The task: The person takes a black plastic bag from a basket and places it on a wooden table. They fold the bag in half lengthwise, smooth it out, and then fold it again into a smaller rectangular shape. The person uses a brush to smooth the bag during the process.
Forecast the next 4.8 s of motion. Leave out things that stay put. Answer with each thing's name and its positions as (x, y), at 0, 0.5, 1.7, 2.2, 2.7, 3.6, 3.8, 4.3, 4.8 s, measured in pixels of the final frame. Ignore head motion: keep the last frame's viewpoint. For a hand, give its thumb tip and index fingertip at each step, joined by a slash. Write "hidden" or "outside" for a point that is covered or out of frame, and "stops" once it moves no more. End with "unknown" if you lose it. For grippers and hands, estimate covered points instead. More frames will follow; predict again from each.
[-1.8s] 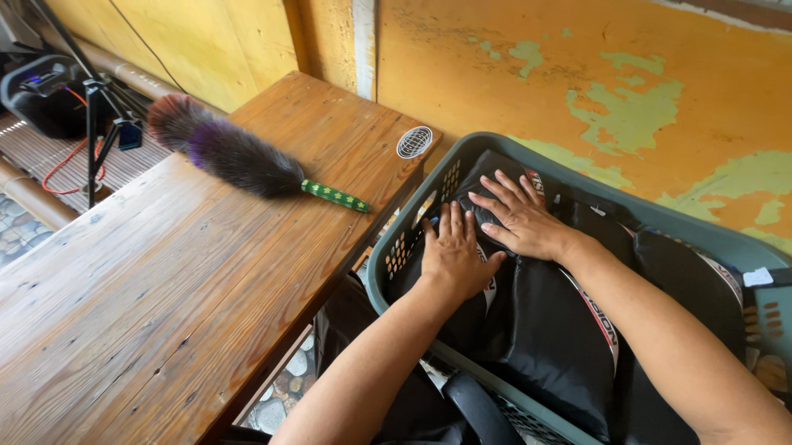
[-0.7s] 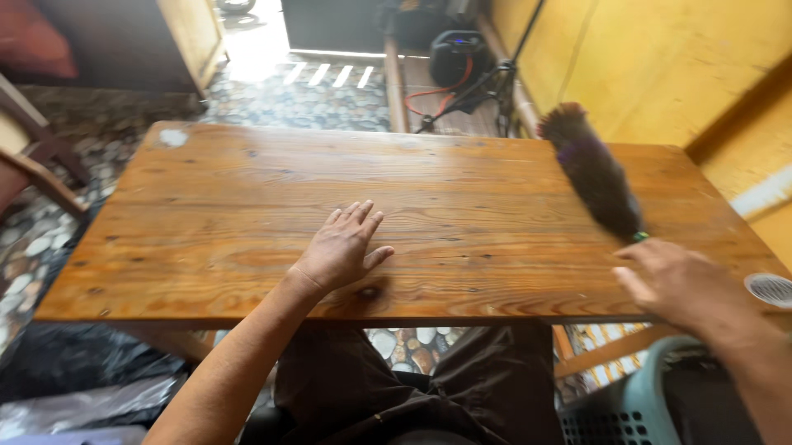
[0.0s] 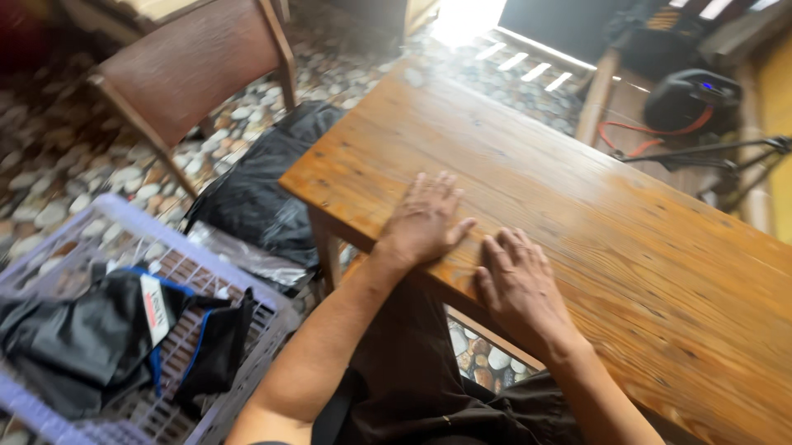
black plastic cover with silver stripe: (262, 192) (262, 192) (262, 192) (268, 168) (269, 167) (248, 166) (258, 173) (219, 157) (90, 191)
left hand: (473, 224)/(461, 196) (368, 187)/(365, 184) (269, 228)/(269, 231) (268, 229)/(268, 230) (268, 227)/(269, 230) (233, 168)/(247, 197) (235, 164)/(252, 187) (186, 146)/(185, 147) outside
right hand: (475, 273)/(485, 239) (385, 263)/(381, 236) (325, 239)/(356, 244) (315, 222)/(331, 230) (293, 230)/(316, 239) (267, 173)/(277, 185) (278, 172)/(283, 183) (315, 187)/(303, 196) (270, 183)/(283, 191)

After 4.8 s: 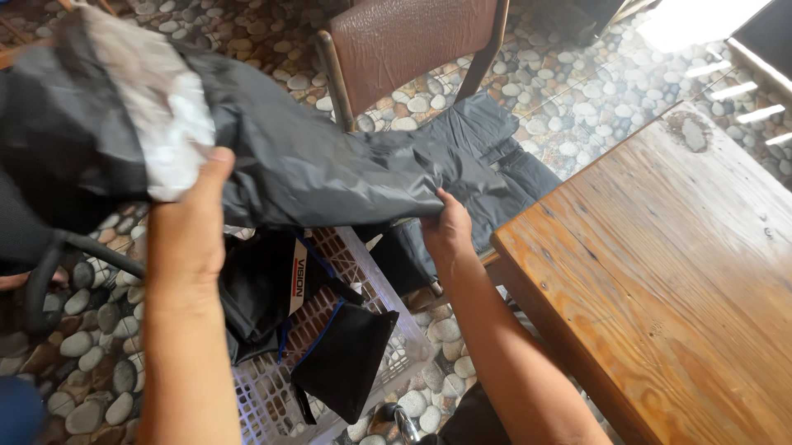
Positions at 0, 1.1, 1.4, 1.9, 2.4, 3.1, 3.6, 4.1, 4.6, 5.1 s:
black plastic cover with silver stripe: (291, 161) outside outside outside outside outside outside outside hidden hidden
left hand: (231, 129)/(199, 143) (712, 292)/(707, 276) (682, 263)/(648, 233) outside outside/(771, 251) outside/(742, 225) (732, 234)/(693, 230) (712, 221)/(677, 228) outside outside
right hand: (440, 185)/(444, 193) outside outside outside outside outside outside outside outside outside

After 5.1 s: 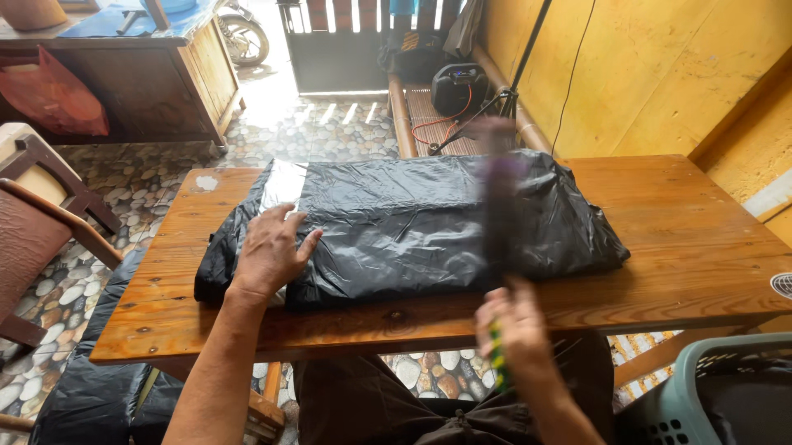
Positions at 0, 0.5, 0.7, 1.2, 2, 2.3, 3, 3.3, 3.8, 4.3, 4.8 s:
black plastic cover with silver stripe: (415, 229) (415, 229) (415, 229) (415, 229) (428, 230) (432, 242) (441, 135) (444, 167) (442, 234) stops
feather duster with green handle: (497, 229) (647, 196) (622, 172) (605, 188) stops
left hand: (320, 234)/(304, 214) (327, 238)/(312, 223) (312, 219)/(290, 206) (299, 193)/(250, 201) (306, 206)/(266, 203) (304, 223)/(294, 234) (279, 138)/(267, 133) (252, 188)/(250, 173) (220, 251)/(247, 212) (336, 291)/(337, 247) (342, 257)/(352, 245)
right hand: (498, 297)/(495, 279) (640, 204)/(635, 211) (635, 209)/(653, 208) (620, 194)/(652, 182) (557, 198)/(558, 209) (568, 203)/(567, 211) (604, 140)/(616, 111) (619, 174)/(612, 147) (677, 185)/(659, 169) (435, 278)/(434, 240) (485, 281)/(470, 243)

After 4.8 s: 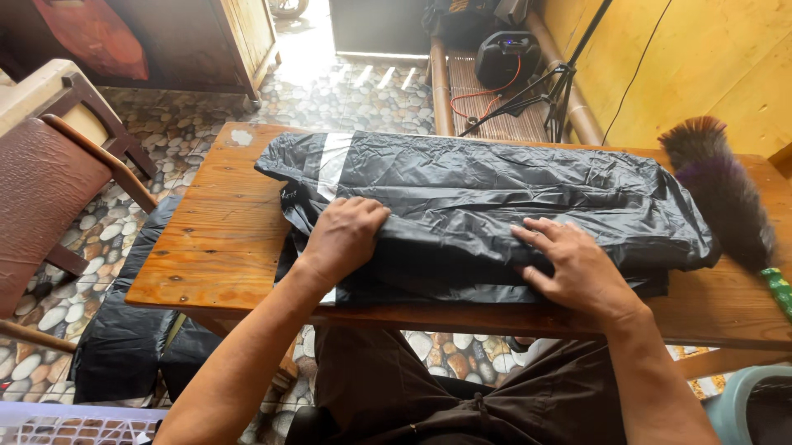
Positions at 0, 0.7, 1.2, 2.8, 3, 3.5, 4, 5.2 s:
black plastic cover with silver stripe: (483, 214) (493, 217) (480, 216) (507, 202) (504, 208) (487, 212) (479, 209) (447, 214)
left hand: (374, 228)/(385, 217) (431, 189)/(436, 172) (433, 159)/(426, 156) (430, 130)/(424, 114) (430, 133)/(420, 125) (431, 144)/(407, 153) (408, 221)/(414, 203) (382, 266)/(410, 232)
right hand: (523, 272)/(512, 229) (545, 170)/(541, 165) (683, 200)/(685, 190) (744, 148)/(761, 161) (742, 163)/(751, 190) (687, 204)/(699, 228) (652, 201)/(635, 181) (679, 215)/(681, 218)

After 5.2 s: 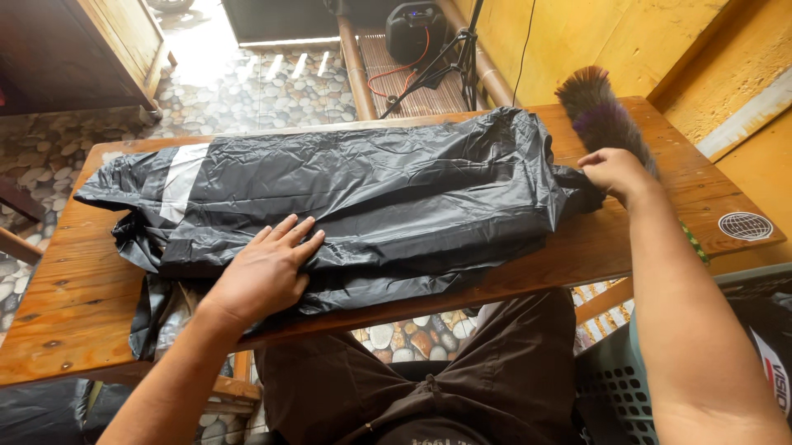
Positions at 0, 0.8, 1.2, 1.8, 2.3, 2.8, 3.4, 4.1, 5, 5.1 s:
black plastic cover with silver stripe: (346, 210) (348, 211) (348, 211) (348, 211) (374, 197) (370, 190) (369, 186) (360, 201) (349, 192) (342, 205)
feather duster with green handle: (622, 146) (622, 146) (622, 146) (618, 155) (608, 130) (471, 167) (494, 241) (302, 328) (447, 298) (477, 210)
left hand: (299, 274)/(323, 232) (342, 232)/(309, 192) (350, 233)/(317, 192) (318, 259)/(336, 213) (317, 184)/(326, 192) (296, 129)/(305, 119) (290, 105)/(301, 96) (298, 128)/(312, 128) (306, 265)/(314, 218) (323, 288)/(300, 232)
right hand: (574, 166)/(577, 168) (563, 120)/(576, 117) (507, 161)/(518, 149) (659, 218)/(670, 217) (623, 161)/(616, 177) (506, 252)/(489, 284) (528, 298)/(539, 328) (373, 360)/(383, 379) (582, 385)/(564, 370) (561, 301)/(550, 287)

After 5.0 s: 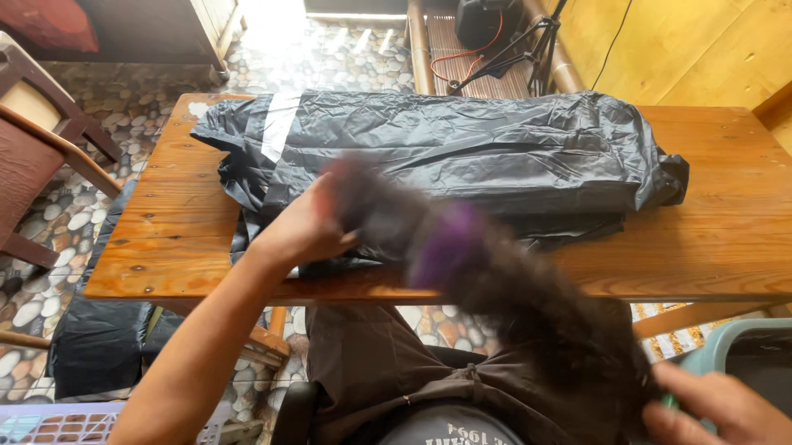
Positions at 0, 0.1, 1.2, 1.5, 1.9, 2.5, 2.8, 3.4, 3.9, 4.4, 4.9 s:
black plastic cover with silver stripe: (439, 167) (430, 179) (430, 179) (430, 179) (430, 179) (430, 179) (430, 179) (430, 179) (443, 180) stops
feather duster with green handle: (514, 290) (578, 202) (375, 156) (294, 232) (623, 177) (735, 164) (723, 163) (723, 163) hidden hidden hidden
left hand: (370, 236)/(382, 192) (384, 261)/(366, 203) (358, 247)/(328, 220) (319, 255)/(300, 235) (324, 245)/(305, 231) (331, 242)/(306, 218) (362, 195)/(335, 159) (320, 163)/(286, 135) (238, 167)/(208, 167) (215, 170)/(212, 167) (253, 293)/(246, 262)
right hand: (642, 405)/(621, 386) (636, 314)/(623, 299) (410, 243)/(406, 204) (366, 310)/(357, 267) (628, 232)/(634, 216) (725, 206)/(743, 197) (600, 146)/(614, 122) (529, 182)/(542, 156) stops

